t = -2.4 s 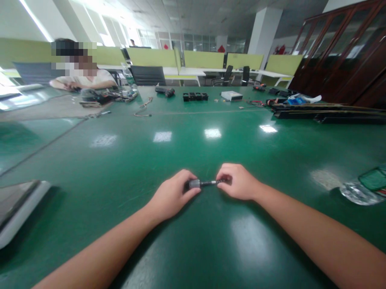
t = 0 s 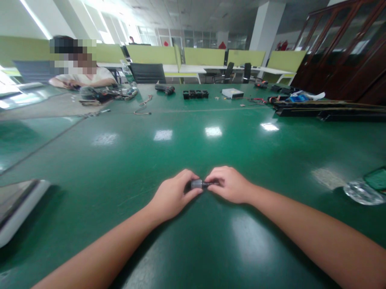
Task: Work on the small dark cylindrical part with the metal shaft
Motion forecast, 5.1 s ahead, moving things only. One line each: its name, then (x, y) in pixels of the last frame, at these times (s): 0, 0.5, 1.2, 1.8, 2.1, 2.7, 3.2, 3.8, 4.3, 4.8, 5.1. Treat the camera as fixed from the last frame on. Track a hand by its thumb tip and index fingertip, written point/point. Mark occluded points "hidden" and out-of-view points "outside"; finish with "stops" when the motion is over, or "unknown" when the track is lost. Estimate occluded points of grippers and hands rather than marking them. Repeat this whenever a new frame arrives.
right hand: (209, 188)/(206, 186) (211, 188)/(207, 186) (211, 187)/(210, 184) (213, 186)/(213, 185) (215, 185)/(214, 184) (219, 183)/(218, 182) (217, 184)/(216, 182) (216, 192)/(202, 172) (214, 193)/(201, 182) (209, 191)/(202, 178) (209, 191)/(202, 180)

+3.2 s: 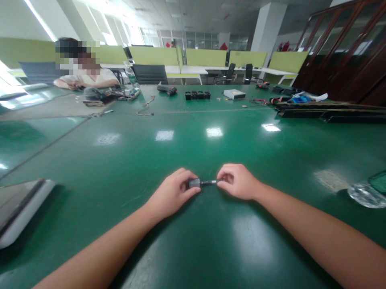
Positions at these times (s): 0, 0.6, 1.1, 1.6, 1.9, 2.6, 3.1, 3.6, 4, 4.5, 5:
right hand: (220, 184)/(219, 183) (219, 192)/(204, 172) (216, 194)/(203, 182) (211, 191)/(204, 179) (212, 192)/(205, 181) (209, 193)/(204, 186) (209, 191)/(205, 188) (211, 191)/(206, 188) (212, 191)/(207, 189) (212, 193)/(208, 189) (213, 190)/(211, 188)

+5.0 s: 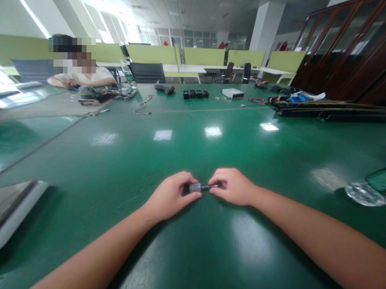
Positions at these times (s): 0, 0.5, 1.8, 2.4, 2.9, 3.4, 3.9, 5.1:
right hand: (212, 191)/(209, 189) (216, 189)/(214, 188) (222, 187)/(221, 187) (215, 193)/(204, 173) (211, 194)/(203, 181) (208, 194)/(203, 187) (209, 193)/(206, 189) (209, 192)/(207, 189)

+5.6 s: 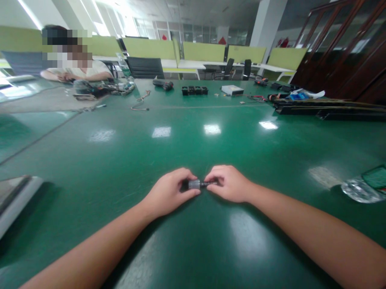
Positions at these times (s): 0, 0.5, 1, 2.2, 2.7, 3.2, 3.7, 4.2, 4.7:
right hand: (209, 187)/(206, 185) (213, 187)/(209, 186) (216, 185)/(213, 185) (214, 186)/(210, 182) (212, 189)/(203, 177) (208, 191)/(202, 182) (206, 189)/(202, 184) (208, 188)/(204, 185) (209, 188)/(205, 185)

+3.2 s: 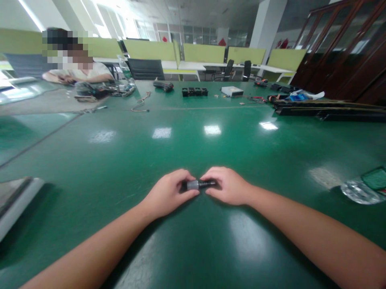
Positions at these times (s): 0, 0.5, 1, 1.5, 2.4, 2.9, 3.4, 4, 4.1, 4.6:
right hand: (207, 192)/(201, 183) (205, 190)/(201, 186) (207, 189)/(203, 186) (209, 189)/(205, 186) (207, 189)/(206, 186) (208, 189)/(206, 186) (211, 188)/(210, 185) (214, 188)/(212, 185) (214, 187)/(212, 185) (218, 186)/(216, 184)

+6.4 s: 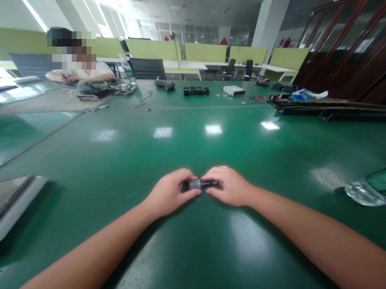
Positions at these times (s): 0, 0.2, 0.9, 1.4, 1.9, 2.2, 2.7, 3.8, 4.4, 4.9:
right hand: (208, 192)/(201, 184) (207, 190)/(203, 186) (208, 189)/(205, 186) (210, 189)/(206, 187) (208, 189)/(206, 187) (209, 188)/(207, 187) (211, 188)/(208, 186) (214, 188)/(211, 186) stops

